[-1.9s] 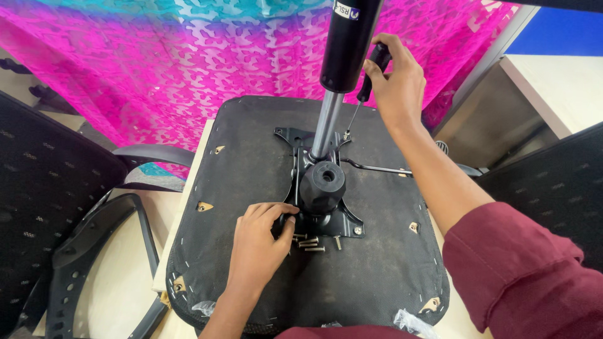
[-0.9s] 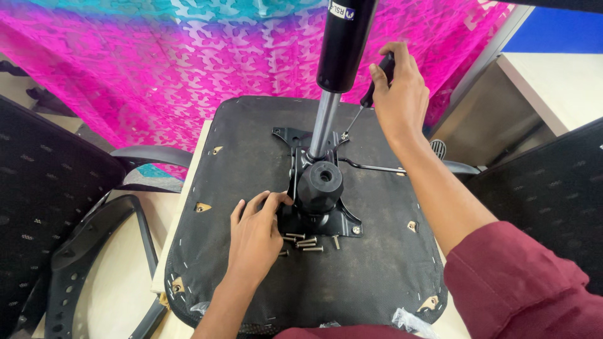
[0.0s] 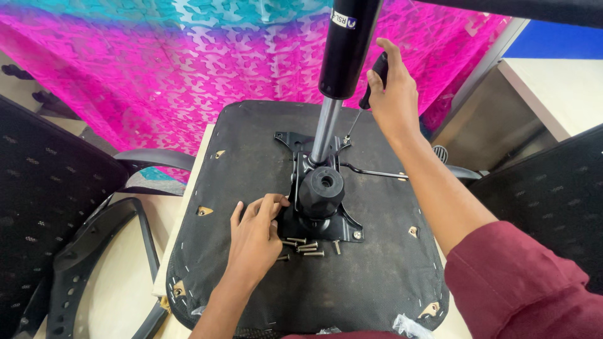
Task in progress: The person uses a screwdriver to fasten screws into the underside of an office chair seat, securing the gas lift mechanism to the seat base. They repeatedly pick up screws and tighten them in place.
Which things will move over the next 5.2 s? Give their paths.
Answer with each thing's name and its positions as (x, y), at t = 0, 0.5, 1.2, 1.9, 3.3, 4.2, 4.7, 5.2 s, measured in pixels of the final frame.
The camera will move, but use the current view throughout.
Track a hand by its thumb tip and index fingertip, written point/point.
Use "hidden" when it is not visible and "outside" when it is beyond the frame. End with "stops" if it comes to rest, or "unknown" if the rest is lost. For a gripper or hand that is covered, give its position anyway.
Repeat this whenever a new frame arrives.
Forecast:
black-handled screwdriver: (367, 99) (373, 99) (376, 97) (373, 98) (354, 131) (348, 130) stops
right hand: (369, 71)/(382, 37) (373, 67)/(391, 54) (375, 78)/(390, 69) (377, 66)/(397, 48) (348, 141)/(352, 130) (346, 139)/(347, 124) (348, 139)/(351, 126) (349, 139)/(342, 126)

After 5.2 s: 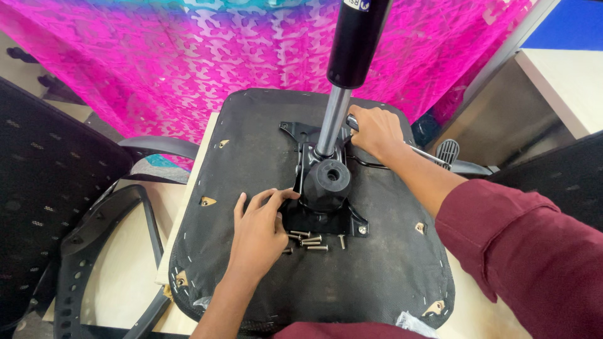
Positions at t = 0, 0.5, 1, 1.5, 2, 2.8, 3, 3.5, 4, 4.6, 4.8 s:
black-handled screwdriver: (355, 123) (382, 86) (402, 87) (392, 91) (386, 88) (378, 88) (378, 86) (387, 88) stops
right hand: (357, 133)/(351, 118) (366, 85)/(384, 78) (407, 59)/(439, 36) (393, 64)/(420, 43) (395, 47)/(406, 27) (380, 58)/(398, 45) (381, 55)/(398, 44) (398, 65)/(410, 47) (396, 60)/(415, 61) (396, 65)/(406, 56) (392, 66)/(399, 57)

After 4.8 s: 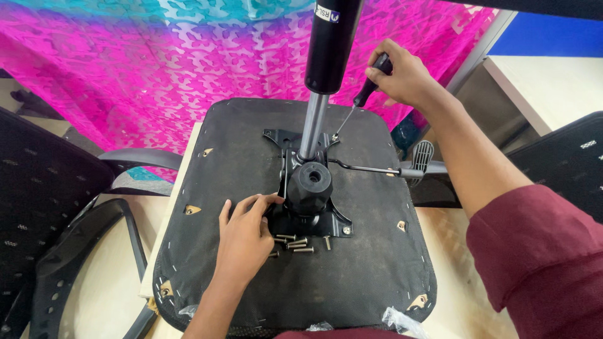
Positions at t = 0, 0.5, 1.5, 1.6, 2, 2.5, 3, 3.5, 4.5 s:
right hand: (367, 73)/(373, 64) (360, 69)/(358, 45) (363, 64)/(374, 54) (368, 59)/(374, 40) (370, 60)/(376, 38) (365, 70)/(375, 53) (368, 62)/(375, 39) (362, 67)/(372, 51) (368, 72)/(380, 56)

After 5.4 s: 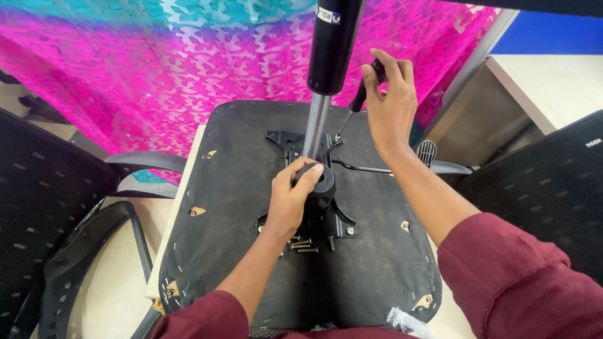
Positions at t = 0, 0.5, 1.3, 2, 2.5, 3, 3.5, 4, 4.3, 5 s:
right hand: (371, 68)/(376, 53) (365, 65)/(377, 39) (363, 71)/(371, 54) (369, 65)/(372, 51) (373, 72)/(384, 58) (375, 73)/(382, 59) (368, 72)/(378, 56) (368, 70)/(376, 46) (368, 69)/(373, 50) (369, 68)/(378, 43)

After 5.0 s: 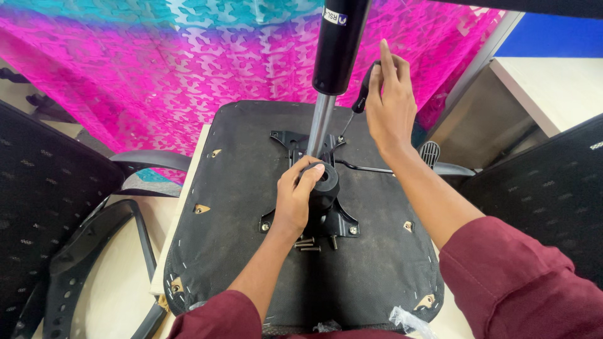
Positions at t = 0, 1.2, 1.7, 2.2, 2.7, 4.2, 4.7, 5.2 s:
right hand: (373, 67)/(383, 42) (362, 72)/(370, 50) (367, 69)/(376, 41) (359, 71)/(370, 53) (367, 64)/(374, 38) (361, 70)/(371, 59) (369, 64)/(373, 40) (368, 75)/(376, 58)

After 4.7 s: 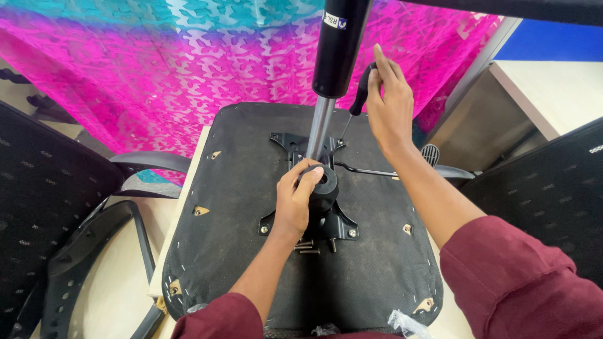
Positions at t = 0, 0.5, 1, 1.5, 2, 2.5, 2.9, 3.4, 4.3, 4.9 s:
right hand: (369, 67)/(373, 43) (368, 79)/(376, 62) (373, 71)/(380, 44) (374, 76)/(381, 61) (376, 70)/(380, 53) (375, 66)/(380, 47) (376, 66)/(377, 49) (373, 74)/(380, 61) (373, 70)/(379, 54) (365, 74)/(369, 65)

